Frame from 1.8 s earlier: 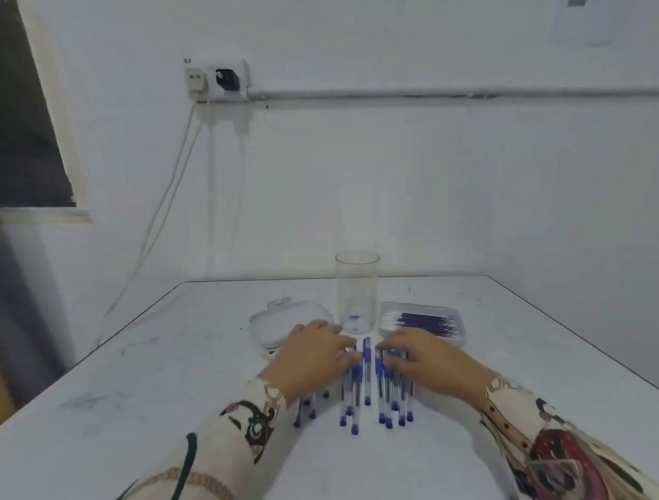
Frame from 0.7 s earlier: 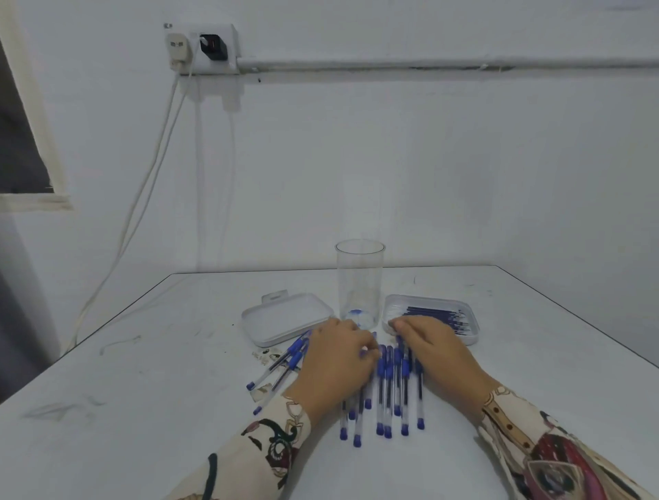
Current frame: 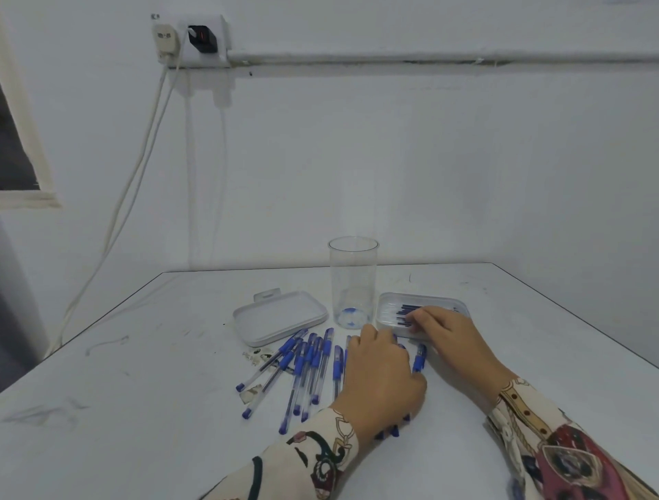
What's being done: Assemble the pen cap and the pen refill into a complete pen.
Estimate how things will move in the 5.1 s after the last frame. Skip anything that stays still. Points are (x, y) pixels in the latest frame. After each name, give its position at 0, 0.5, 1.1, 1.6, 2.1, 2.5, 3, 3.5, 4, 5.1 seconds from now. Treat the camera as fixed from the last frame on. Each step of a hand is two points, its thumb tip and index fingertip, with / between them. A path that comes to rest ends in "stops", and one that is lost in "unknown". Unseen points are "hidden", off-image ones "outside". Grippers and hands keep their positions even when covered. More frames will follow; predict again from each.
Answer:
clear pen with blue grip: (415, 377) (351, 343) (337, 339) (337, 347) (320, 350) (312, 351) (314, 352) (329, 349) stops
clear and blue pen cap: (421, 355) (388, 329) (379, 335) (380, 341) (386, 336) (414, 348) (416, 350) hidden hidden hidden
left hand: (418, 362)/(397, 364) (355, 332)/(345, 335) (369, 334)/(371, 322) (370, 342)/(362, 342) (371, 344)/(357, 337) (365, 341)/(354, 340) (361, 335)/(359, 329) (370, 340)/(369, 332) (371, 337)/(372, 326) (365, 338)/(368, 327)
right hand: (419, 310)/(404, 322) (394, 332)/(386, 320) (376, 342)/(370, 333) (374, 346)/(365, 340) (395, 341)/(390, 336) (422, 352)/(424, 353) (420, 349)/(423, 351) (368, 336)/(374, 361) (374, 329)/(370, 349) (372, 332)/(369, 352)

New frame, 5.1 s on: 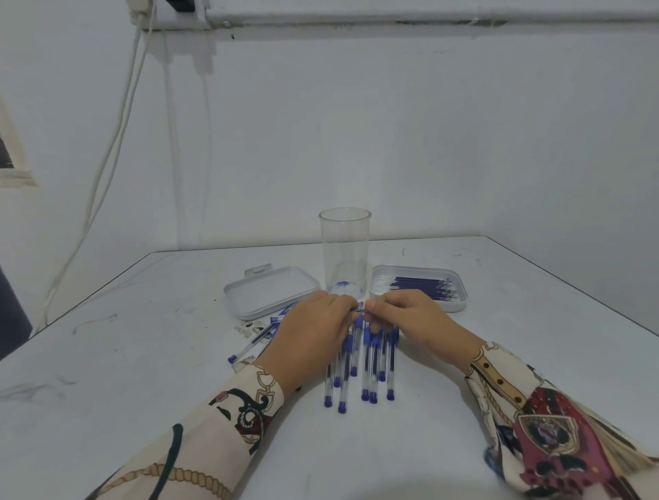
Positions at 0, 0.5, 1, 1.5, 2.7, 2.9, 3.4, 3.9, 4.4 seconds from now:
clear pen with blue grip: (321, 311) (316, 312) (316, 313) (314, 313) (313, 314) (314, 313) (312, 311) (286, 305) (259, 288)
small metal pen tip: (366, 311) (363, 307) (366, 310) (394, 303) (409, 328) stops
blue ink refill: hidden hidden hidden (363, 311) (363, 312) (365, 315) (360, 312) (379, 300) (330, 281)
left hand: (358, 305)/(360, 296) (357, 310)/(357, 304) (359, 311)/(358, 307) (354, 306)/(353, 300) (356, 306)/(355, 298) (356, 307)/(357, 301) (348, 310)/(348, 307) (322, 296)/(323, 293) (288, 291)/(297, 288)
right hand: (364, 300)/(362, 319) (364, 303)/(362, 310) (368, 310)/(365, 309) (405, 308)/(396, 304) (407, 314)/(392, 305) (373, 310)/(368, 295) (366, 308)/(359, 304) (400, 293)/(395, 295) (353, 272)/(349, 274)

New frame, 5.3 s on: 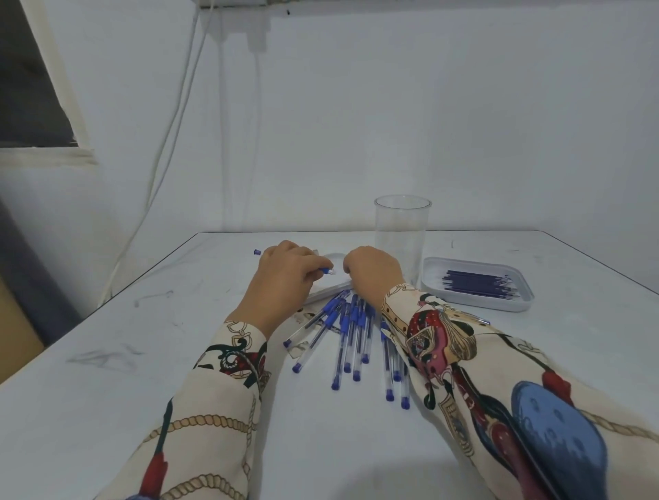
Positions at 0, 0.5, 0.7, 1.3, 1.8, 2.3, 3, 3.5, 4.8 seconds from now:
clear pen with blue grip: (295, 262) (318, 268) (336, 271) (362, 283) (358, 286) (358, 287) (352, 287) stops
blue ink refill: hidden hidden hidden hidden hidden hidden (460, 274) (439, 282) (436, 285)
left hand: (318, 268)/(329, 265) (344, 272)/(354, 269) (364, 273)/(375, 269) (392, 286)/(403, 280) (387, 287)/(398, 280) (388, 289)/(398, 281) (384, 280)/(393, 271) (382, 276)/(388, 267) (387, 282)/(390, 274)
right hand: (366, 269)/(351, 267) (386, 263)/(375, 262) (414, 267)/(405, 268) (473, 285)/(462, 292) (473, 284)/(463, 290) (474, 284)/(469, 289) (454, 271)/(446, 270) (433, 278)/(425, 278) (429, 281)/(421, 282)

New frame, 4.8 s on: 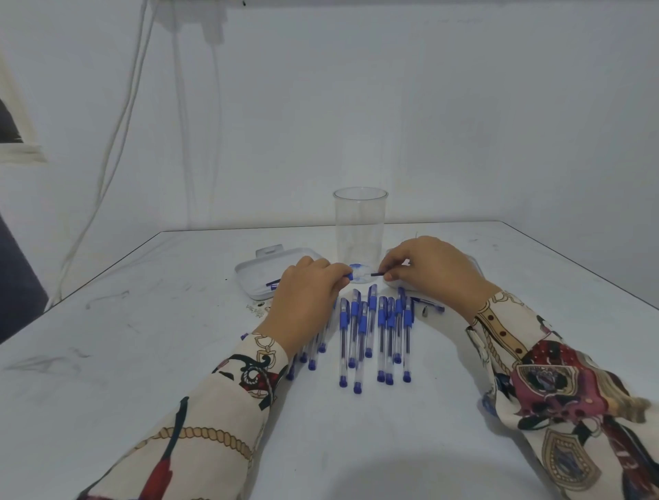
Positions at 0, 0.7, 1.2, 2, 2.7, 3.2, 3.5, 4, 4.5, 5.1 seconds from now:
clear pen with blue grip: (312, 281) (305, 280) (309, 281) (319, 284) (321, 285) (322, 286) (321, 285) (322, 283) (325, 284) (329, 283)
small metal pen tip: (424, 312) (424, 312) (424, 312) (424, 312) (424, 312) (424, 313) (412, 294) (383, 278) (372, 281) (378, 280)
blue ink refill: (392, 273) (377, 269) (369, 276) (365, 282) (367, 283) (367, 284) (367, 283) (369, 280) (367, 281) hidden
left hand: (344, 272)/(348, 264) (335, 270)/(340, 264) (341, 272)/(345, 268) (351, 277)/(354, 270) (353, 277)/(356, 270) (353, 277)/(355, 270) (353, 277)/(355, 270) (354, 275)/(357, 268) (357, 276)/(360, 268) (359, 279)/(362, 271)
right hand: (385, 270)/(378, 271) (406, 270)/(396, 258) (388, 272)/(387, 273) (373, 279)/(372, 280) (375, 279)/(373, 273) (421, 314)/(422, 311) (410, 294)/(410, 293) (384, 282)/(383, 273) (375, 283)/(374, 276) (378, 263)/(373, 289)

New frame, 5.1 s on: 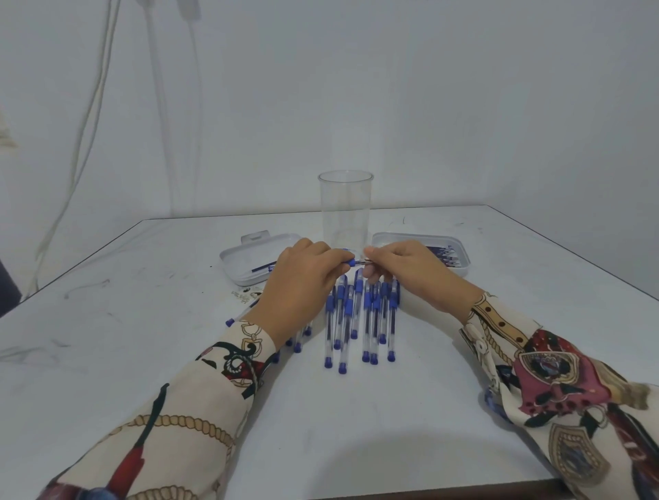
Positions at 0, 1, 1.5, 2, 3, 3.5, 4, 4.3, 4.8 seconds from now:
clear and blue pen cap: (416, 287) (416, 287) (416, 287) (416, 287) (381, 265) (368, 270) stops
left hand: (344, 262)/(348, 254) (345, 262)/(350, 253) (345, 264)/(351, 253) (341, 263)/(346, 254) (343, 261)/(349, 252) (349, 264)/(355, 254) (365, 268)/(361, 261) (363, 264)/(359, 264) (364, 266)/(357, 270)
right hand: (363, 245)/(359, 272) (362, 253)/(359, 267) (361, 250)/(359, 267) (381, 246)/(383, 257) (384, 260)/(376, 261) (367, 263)/(360, 265) (367, 273)/(368, 265) stops

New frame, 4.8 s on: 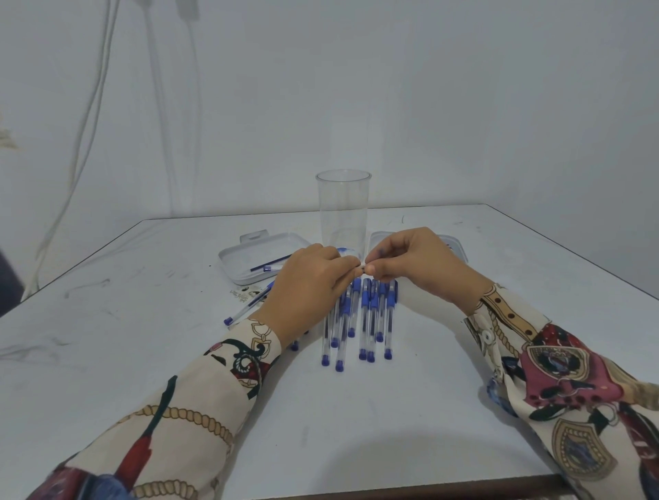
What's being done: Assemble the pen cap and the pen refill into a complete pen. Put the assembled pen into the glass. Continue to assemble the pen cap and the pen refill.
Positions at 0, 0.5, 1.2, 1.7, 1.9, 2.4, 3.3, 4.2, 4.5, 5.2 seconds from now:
clear pen with blue grip: (318, 268) (319, 267) (364, 196) (354, 170) (347, 199) (355, 215) (340, 218) stops
clear and blue pen cap: (364, 268) (364, 267) (399, 190) (375, 148) (356, 174) (356, 182) (330, 186) stops
left hand: (361, 265)/(354, 269) (361, 263)/(352, 269) (321, 204)/(292, 170) (345, 211)/(313, 189) (341, 213)/(320, 191) (340, 211)/(320, 190) (330, 271)/(331, 272) (325, 279)/(319, 278) (352, 282)/(351, 282) (368, 291)/(367, 287)
right hand: (364, 272)/(366, 264) (364, 270)/(365, 263) (411, 195)/(415, 186) (386, 144)/(385, 132) (362, 165)/(359, 155) (362, 163)/(350, 172) (379, 252)/(372, 258) (367, 294)/(369, 286) (365, 288)/(367, 284) (372, 281)/(376, 281)

